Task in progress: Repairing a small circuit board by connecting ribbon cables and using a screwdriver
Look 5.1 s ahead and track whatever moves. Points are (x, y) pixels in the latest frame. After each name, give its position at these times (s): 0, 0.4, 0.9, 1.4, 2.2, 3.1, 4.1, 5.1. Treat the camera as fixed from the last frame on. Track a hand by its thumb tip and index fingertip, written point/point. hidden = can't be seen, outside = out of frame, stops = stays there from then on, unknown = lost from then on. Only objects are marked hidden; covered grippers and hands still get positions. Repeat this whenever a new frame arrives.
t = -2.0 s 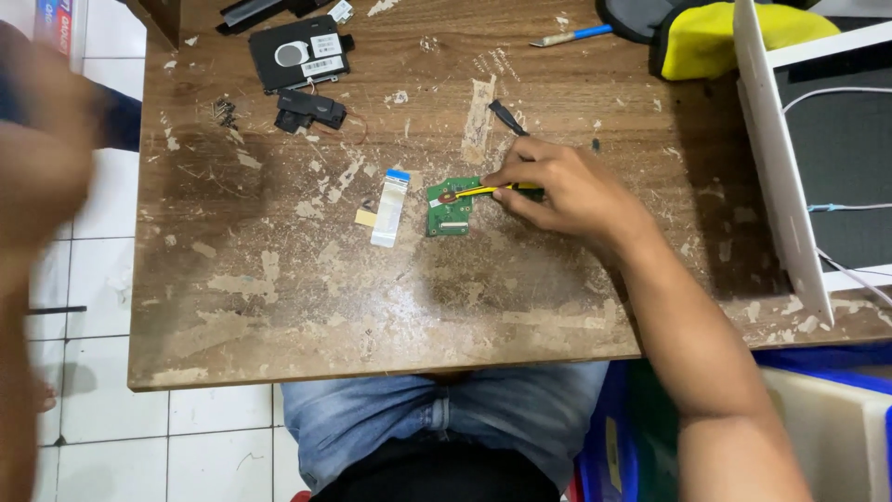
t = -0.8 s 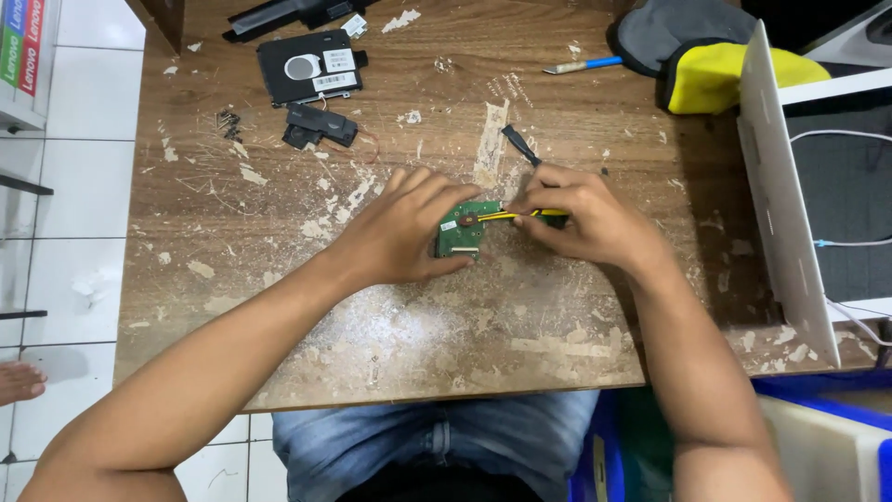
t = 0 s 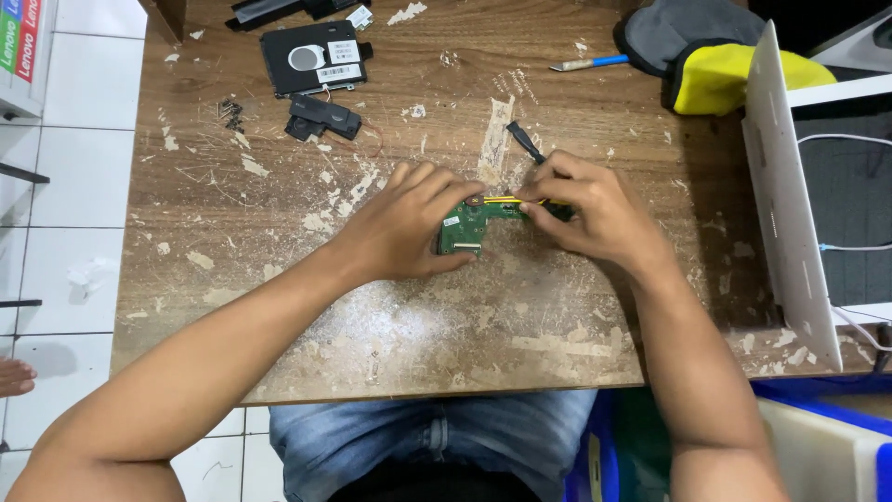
yellow and red toothbrush: (519, 201) (517, 210) (524, 207) (515, 201) (524, 211) (538, 202) (538, 209) (515, 202)
right hand: (523, 211)/(522, 207) (520, 221)/(521, 220) (529, 217)/(526, 210) (513, 213)/(511, 205) (520, 217)/(521, 216) (535, 207)/(542, 208) (529, 214)/(538, 213) (513, 208)/(525, 208)

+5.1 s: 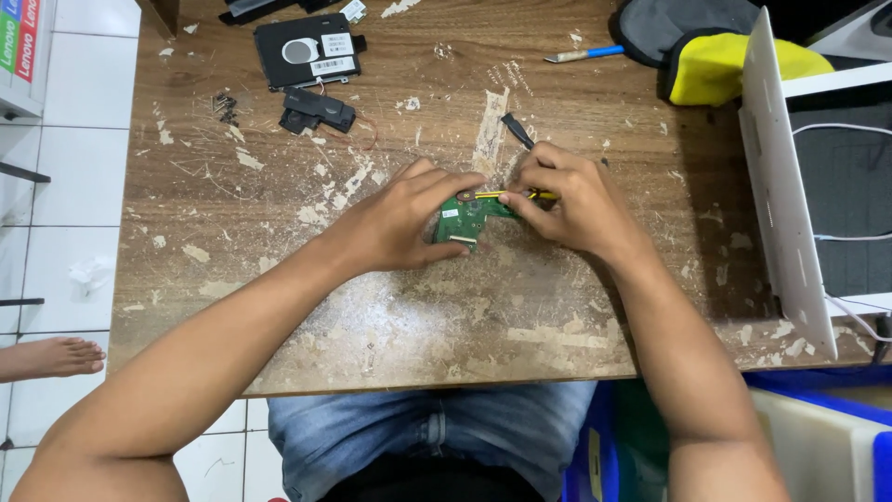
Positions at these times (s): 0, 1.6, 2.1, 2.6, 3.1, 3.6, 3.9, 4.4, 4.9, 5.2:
left hand: (456, 256)/(480, 184) (464, 255)/(477, 207) (464, 251)/(467, 209) (463, 251)/(467, 207) (462, 254)/(470, 206) (460, 254)/(480, 177) (460, 251)/(475, 163) (458, 254)/(477, 167) (454, 252)/(482, 173) (450, 253)/(481, 174)
right hand: (508, 201)/(519, 200) (587, 257)/(600, 217) unknown

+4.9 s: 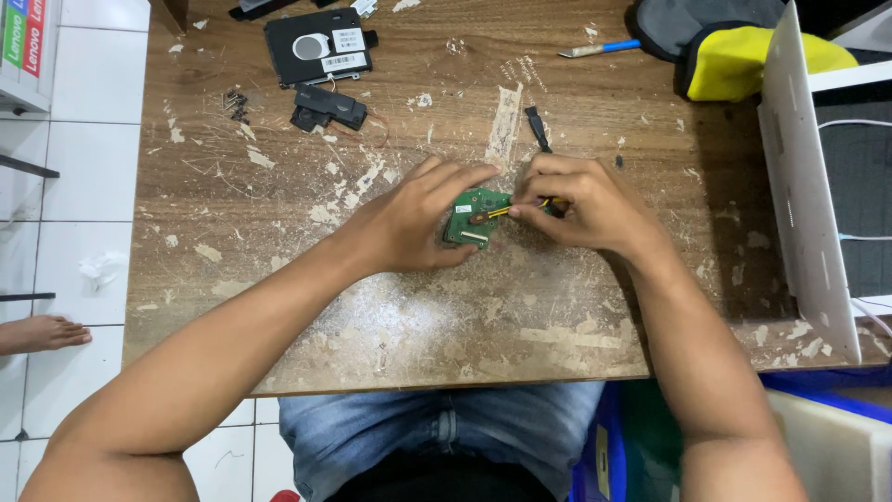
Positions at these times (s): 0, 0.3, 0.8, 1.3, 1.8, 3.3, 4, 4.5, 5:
green circuit board: (482, 211) (481, 211) (481, 211) (477, 212) (477, 188) (505, 192) (510, 195) (502, 193) (500, 188)
yellow and red toothbrush: (523, 208) (528, 211) (525, 215) (516, 218) (517, 202) (566, 168) (570, 183) stops
small black brush: (538, 128) (538, 128) (538, 128) (538, 128) (538, 128) (538, 128) (550, 128) (550, 136) (571, 143)
left hand: (467, 251)/(496, 172) (463, 252)/(495, 172) (460, 249)/(495, 174) (462, 249)/(496, 173) (461, 229)/(482, 148) (461, 223)/(494, 172) (470, 231)/(486, 199) (476, 228)/(492, 175) (473, 210)/(488, 162)
right hand: (515, 214)/(523, 214) (519, 216)/(530, 217) (512, 221)/(521, 221) (499, 221)/(508, 221) (507, 205)/(510, 202) (544, 175)/(545, 169) (554, 156)/(554, 145) (560, 149)/(552, 120) (549, 149)/(551, 138)

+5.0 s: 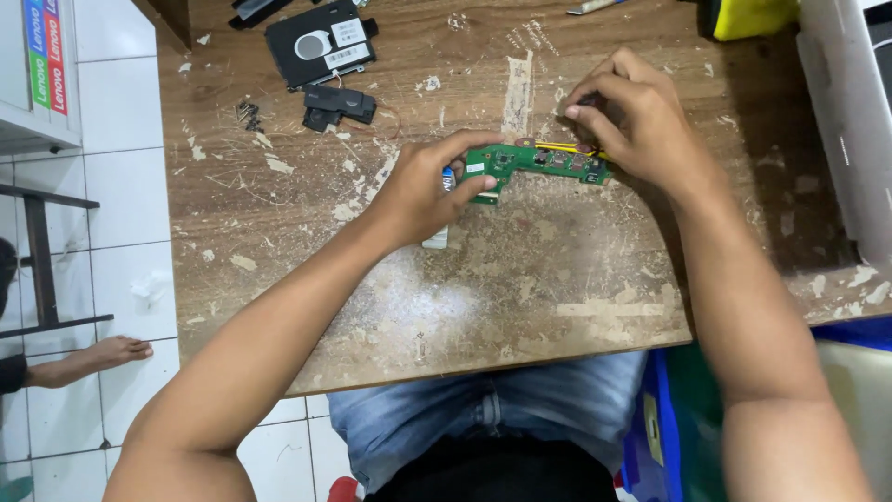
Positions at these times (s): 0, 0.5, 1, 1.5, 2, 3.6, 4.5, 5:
green circuit board: (521, 163) (487, 165) (488, 156) (492, 158) stops
small black brush: (591, 106) (535, 169) hidden hidden hidden hidden hidden hidden
left hand: (495, 190)/(506, 138) (480, 164)/(499, 134) stops
right hand: (568, 116)/(569, 104) (502, 178)/(501, 171) (485, 183)/(484, 182) (488, 188)/(490, 186) (486, 191)/(486, 190) (488, 185)/(486, 185) (505, 171)/(503, 171) (499, 175)/(500, 174)

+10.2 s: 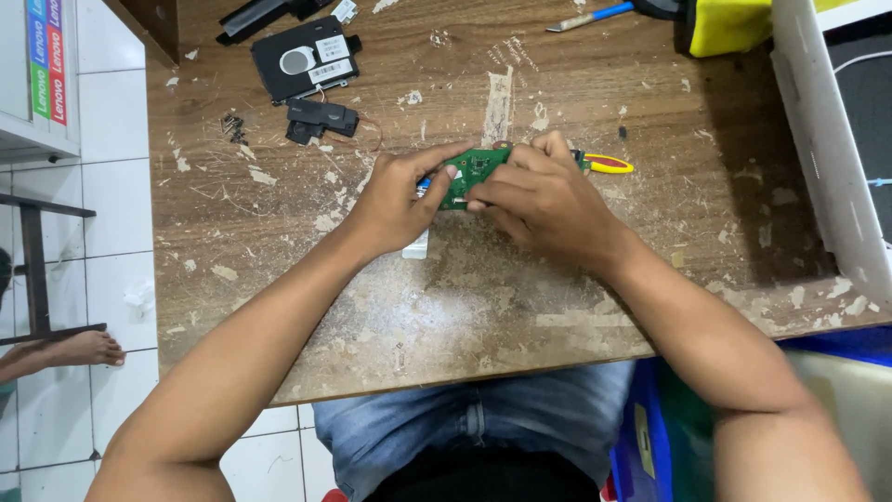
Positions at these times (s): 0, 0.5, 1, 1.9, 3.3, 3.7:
right hand: (469, 205)/(469, 200) (468, 220)/(470, 218) (474, 206)/(472, 200) (464, 210)/(461, 207) (484, 204)/(479, 206) (489, 194)/(488, 193)

